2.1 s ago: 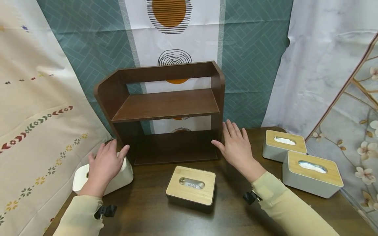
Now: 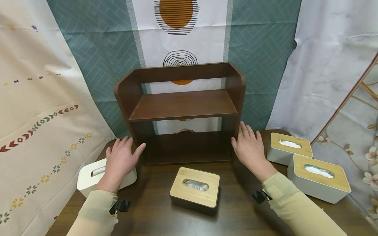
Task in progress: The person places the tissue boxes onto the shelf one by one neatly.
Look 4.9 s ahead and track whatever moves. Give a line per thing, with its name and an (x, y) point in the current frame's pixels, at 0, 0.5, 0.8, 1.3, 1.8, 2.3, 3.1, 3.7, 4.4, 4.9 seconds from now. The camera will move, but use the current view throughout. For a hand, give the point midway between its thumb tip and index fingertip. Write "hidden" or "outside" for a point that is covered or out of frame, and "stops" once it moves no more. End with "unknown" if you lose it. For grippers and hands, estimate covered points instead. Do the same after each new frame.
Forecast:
black tissue box with wooden lid: (195, 189) (195, 189) (195, 189) (195, 189) (195, 189) (195, 189) (196, 189) (198, 186) (201, 179) (200, 178)
left hand: (136, 142) (140, 142) (143, 142) (144, 142) (144, 148) (163, 159) (180, 175) (184, 174) (185, 169) (184, 170)
right hand: (235, 132) (240, 132) (242, 131) (243, 133) (242, 142) (231, 152) (210, 181) (210, 179) (212, 170) (214, 171)

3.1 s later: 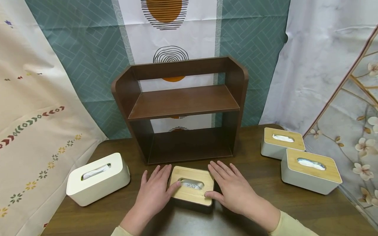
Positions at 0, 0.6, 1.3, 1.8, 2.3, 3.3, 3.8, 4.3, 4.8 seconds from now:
black tissue box with wooden lid: (191, 187) (193, 185) (195, 178) (195, 177) (195, 177) (195, 176) (196, 174) (199, 167) (201, 158)
left hand: (174, 175) (178, 174) (179, 168) (178, 169) (179, 175) (180, 179) (182, 176) (185, 170) (188, 161)
right hand: (205, 180) (204, 177) (206, 168) (208, 169) (208, 180) (207, 180) (208, 179) (211, 169) (214, 160)

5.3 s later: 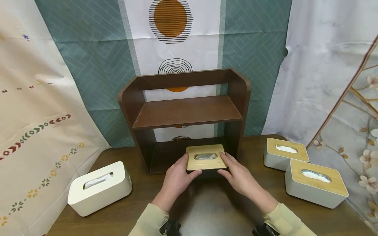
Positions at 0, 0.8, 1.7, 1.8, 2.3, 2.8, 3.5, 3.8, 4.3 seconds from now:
black tissue box with wooden lid: (206, 161) (209, 155) (209, 154) stops
left hand: (193, 163) (198, 158) (198, 156) stops
right hand: (218, 162) (220, 156) stops

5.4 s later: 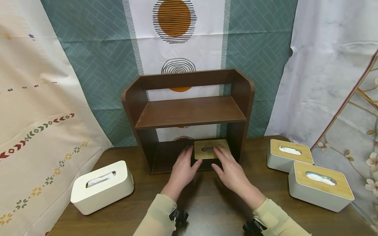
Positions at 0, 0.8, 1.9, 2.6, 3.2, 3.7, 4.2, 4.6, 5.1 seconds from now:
left hand: (195, 153) (180, 159) (141, 167) (115, 173) (96, 177) (82, 182) (79, 186) stops
right hand: (212, 157) (195, 163) (168, 172) (153, 178) (137, 182) (127, 185) (122, 185) (119, 187) (118, 188)

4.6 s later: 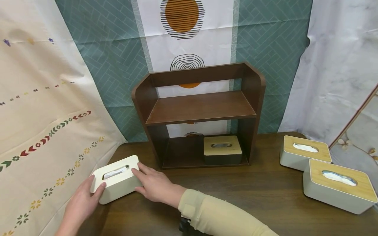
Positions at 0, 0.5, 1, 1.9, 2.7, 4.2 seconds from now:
all-white tissue box: (117, 179) (117, 179) (117, 179) (118, 184) (127, 186) (156, 180)
left hand: (96, 179) (95, 180) (96, 180) (97, 183) (107, 185) (141, 183)
right hand: (131, 180) (130, 181) (130, 181) (131, 187) (142, 189) (173, 183)

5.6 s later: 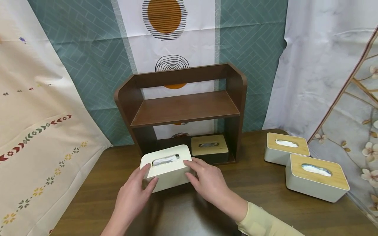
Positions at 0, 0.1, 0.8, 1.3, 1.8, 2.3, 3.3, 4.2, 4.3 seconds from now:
all-white tissue box: (167, 168) (168, 166) (167, 159) (167, 154) (169, 152) stops
left hand: (152, 172) (152, 170) (153, 162) (155, 156) (158, 154) stops
right hand: (183, 168) (184, 167) (183, 162) (182, 157) (184, 155) (185, 151) (183, 155) stops

